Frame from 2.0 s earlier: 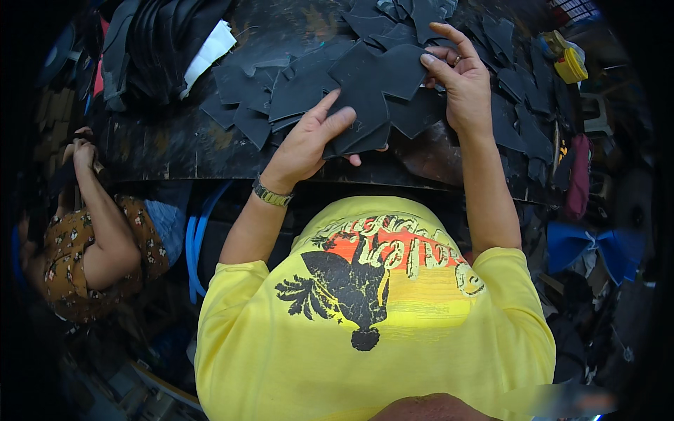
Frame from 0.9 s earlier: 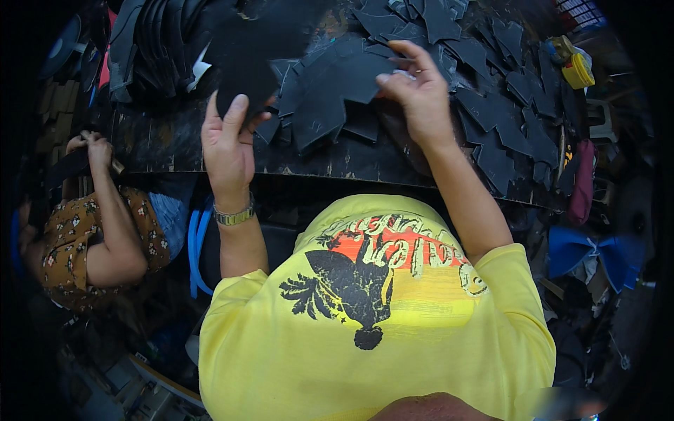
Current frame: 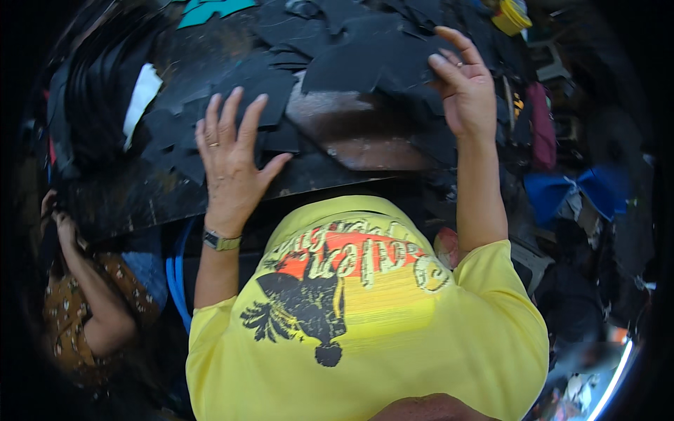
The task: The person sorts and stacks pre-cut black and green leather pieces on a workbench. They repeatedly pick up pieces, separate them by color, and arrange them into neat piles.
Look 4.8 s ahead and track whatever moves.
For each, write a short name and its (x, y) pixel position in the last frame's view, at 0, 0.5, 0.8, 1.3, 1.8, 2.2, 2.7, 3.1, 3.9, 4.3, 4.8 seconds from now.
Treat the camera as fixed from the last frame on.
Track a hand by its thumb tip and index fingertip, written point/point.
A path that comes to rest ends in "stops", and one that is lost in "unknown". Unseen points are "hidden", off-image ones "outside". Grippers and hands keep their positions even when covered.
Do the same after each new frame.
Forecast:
black leather piece: (251, 93) (245, 89) (237, 107) stops
black leather piece: (369, 63) (412, 90) (412, 90) (412, 90) hidden hidden hidden hidden hidden hidden hidden
black leather piece: hidden (505, 83) (463, 80) hidden hidden hidden hidden hidden hidden hidden hidden
stack of green-and-black leather pieces: (216, 8) (216, 8) (216, 8) (216, 8) (216, 8) (216, 8) (216, 8) outside (210, 1) outside outside
left hand: (277, 154)/(262, 100) (248, 143)/(241, 99) (257, 145)/(240, 102) (216, 77)/(205, 55) (229, 35)/(212, 6) (231, 22)/(194, 2) (207, 22)/(177, 12) (187, 15)/(188, 17) (192, 10)/(185, 15) (195, 4)/(192, 4) outside
right hand: (436, 63)/(442, 32) (529, 115)/(538, 105) (499, 107)/(505, 88) (429, 71)/(431, 36) outside outside outside outside outside outside outside

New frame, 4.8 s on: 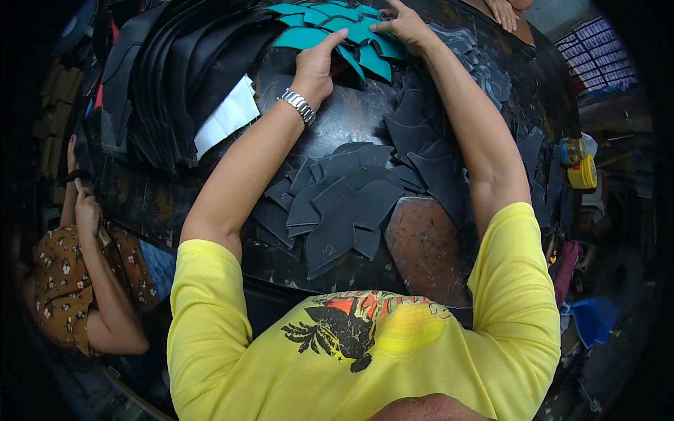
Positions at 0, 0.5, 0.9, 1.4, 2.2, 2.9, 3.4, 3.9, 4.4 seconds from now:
stack of green-and-black leather pieces: (337, 34) (340, 32) (340, 18) (433, 45) (503, 202) (479, 194) (446, 185) (446, 199) (468, 194)
green-and-black leather piece: hidden hidden hidden hidden (337, 32) (340, 18) (499, 282) (477, 249) (493, 245)
left hand: (347, 33)/(343, 34) (334, 32)/(331, 31) outside outside (361, 95)/(354, 61) (334, 38)/(333, 37) (425, 255)/(470, 249) (341, 292)/(368, 263) (339, 234)/(348, 209)
right hand: (370, 29)/outside (366, 23)/(371, 2) outside (455, 34)/(439, 18) (505, 254)/(504, 215) (491, 253)/(500, 213) (463, 236)/(460, 207) (489, 239)/(481, 219) (500, 239)/(495, 217)

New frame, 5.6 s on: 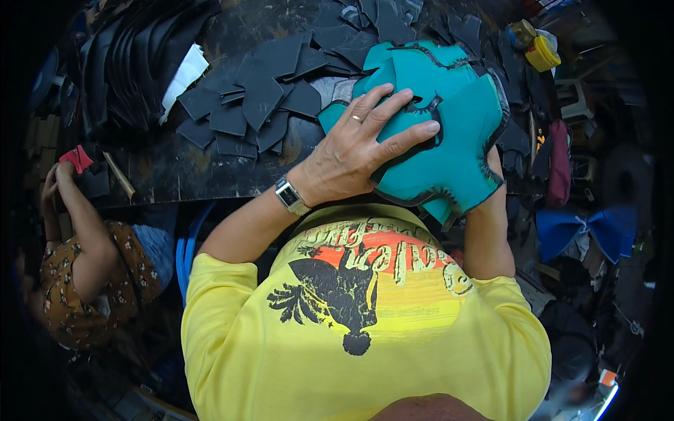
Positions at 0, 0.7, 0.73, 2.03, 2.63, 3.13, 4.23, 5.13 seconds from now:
stack of green-and-black leather pieces: (421, 116) (324, 119) (320, 119) (296, 123) (318, 133) (330, 132) (327, 138) (330, 140)
black-faced leather piece: hidden (345, 82) (345, 82) (367, 84) (525, 73) (462, 116) hidden hidden
left hand: (397, 160)/(438, 128) (300, 136)/(324, 121) (287, 129)/(321, 120) (234, 137)/(265, 119) (254, 138)/(282, 124) (261, 136)/(291, 123) (278, 130)/(306, 113) (300, 128)/(313, 122)
right hand: (441, 132)/(446, 98) (393, 102)/(409, 59) (394, 101)/(411, 59) (413, 100)/(411, 64) (559, 101)/(570, 89) (506, 118)/(508, 97) (381, 146)/(351, 102) (382, 126)/(359, 93)

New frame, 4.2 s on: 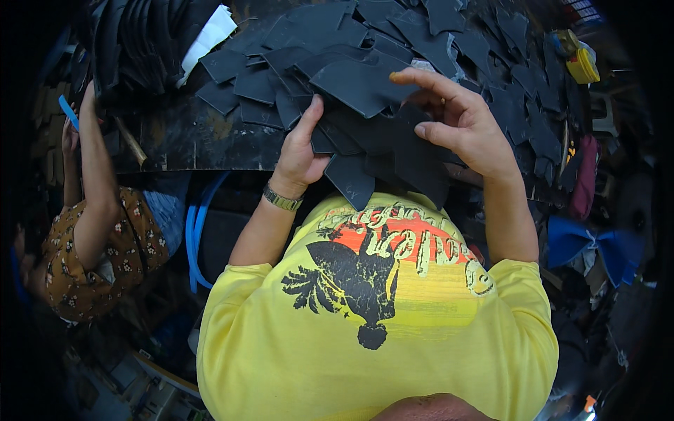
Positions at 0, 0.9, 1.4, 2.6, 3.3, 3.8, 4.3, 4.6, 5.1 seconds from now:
black-faced leather piece: hidden (384, 72) (426, 60) hidden hidden hidden hidden hidden hidden
black-faced leather piece: hidden (382, 131) (392, 133) (387, 134) (457, 83) outside hidden hidden hidden
left hand: (310, 100)/(342, 86) (335, 101)/(349, 96) (332, 101)/(349, 94) (333, 100)/(351, 94) (344, 106)/(356, 98) (358, 126)/(365, 111) (347, 121)/(357, 105) (337, 108)/(349, 100) (328, 105)/(344, 104)
right hand: (423, 133)/(397, 82) (425, 111)/(407, 73) (455, 52)/(459, 24) (418, 123)/(402, 77) (491, 64)/(496, 29) outside (376, 6)/outside (406, 103)/(382, 51) (408, 145)/(381, 116)

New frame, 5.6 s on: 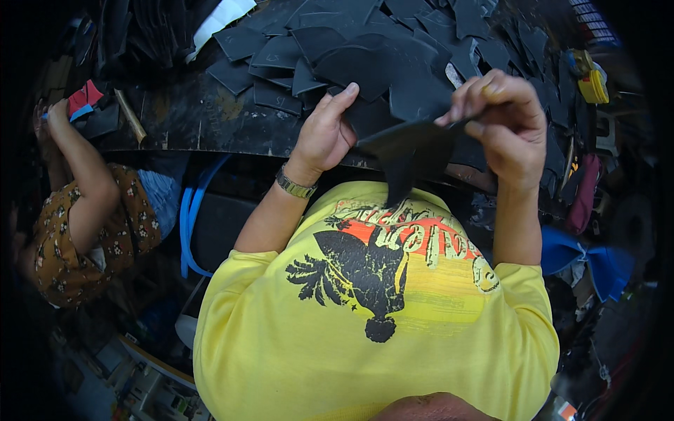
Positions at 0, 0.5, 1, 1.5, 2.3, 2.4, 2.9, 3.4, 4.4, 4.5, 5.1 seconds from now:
stack of green-and-black leather pieces: (379, 84) (385, 92) (399, 121) (392, 117) (376, 100) (374, 100) (369, 92) (361, 85) (367, 77) (362, 76) (357, 64)
black-faced leather piece: (411, 142) (528, 88) outside outside hidden hidden hidden hidden hidden hidden hidden
black-faced leather piece: hidden hidden hidden hidden (450, 146) (451, 146) (457, 151) (453, 110) (464, 119) stops
black-faced leather piece marked 6X: hidden (398, 139) (401, 154) (398, 155) (378, 148) (377, 148) (373, 139) (375, 130) (370, 140) (372, 150) (521, 131)
left hand: (343, 87)/(369, 80) (347, 89)/(374, 86) (370, 126)/(382, 111) (357, 114)/(371, 111) (323, 87)/(350, 80) (324, 87)/(351, 80) (319, 82)/(346, 71) (316, 85)/(341, 73) (323, 78)/(338, 71) (319, 75)/(341, 72) (322, 75)/(335, 69)
right hand: (474, 133)/(483, 93) (569, 99)/(596, 72) outside outside (467, 138)/(477, 96) (461, 137)/(468, 95) (479, 139)/(484, 102) (457, 128)/(470, 86) (403, 186)/(385, 176) (405, 200)/(388, 186) (541, 154)/(544, 139)

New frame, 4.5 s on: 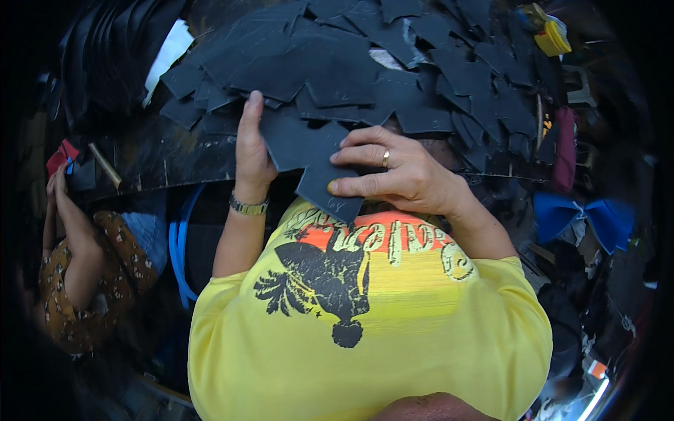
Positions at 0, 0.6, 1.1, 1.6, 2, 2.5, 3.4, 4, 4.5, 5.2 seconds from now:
stack of green-and-black leather pieces: (300, 84) (294, 74) (301, 77) (303, 92) (309, 80) (314, 85) (336, 101) (338, 109) (338, 111) (319, 101)
black-faced leather piece marked 6X: (316, 158) (477, 100) hidden hidden hidden hidden hidden hidden hidden hidden
black-faced leather piece: hidden hidden (296, 78) (310, 85) outside (249, 9) hidden hidden hidden hidden
black leather piece: hidden hidden hidden hidden hidden hidden (248, 61) (258, 40) (257, 19) (246, 44)
left hand: (258, 95)/(280, 86) (262, 93)/(274, 84) (269, 96)/(282, 90) (247, 99)/(286, 83) (300, 97)/(292, 83) (301, 99)/(302, 93) (328, 126)/(324, 114) (333, 133)/(327, 116) (334, 131)/(329, 118) (326, 126)/(320, 113)
right hand: (362, 199)/(337, 190) (506, 120)/(504, 103) (470, 91)/(460, 48) (360, 87)/(343, 58) outside outside (279, 40)/(247, 18) (275, 5)/outside outside (267, 7)/outside

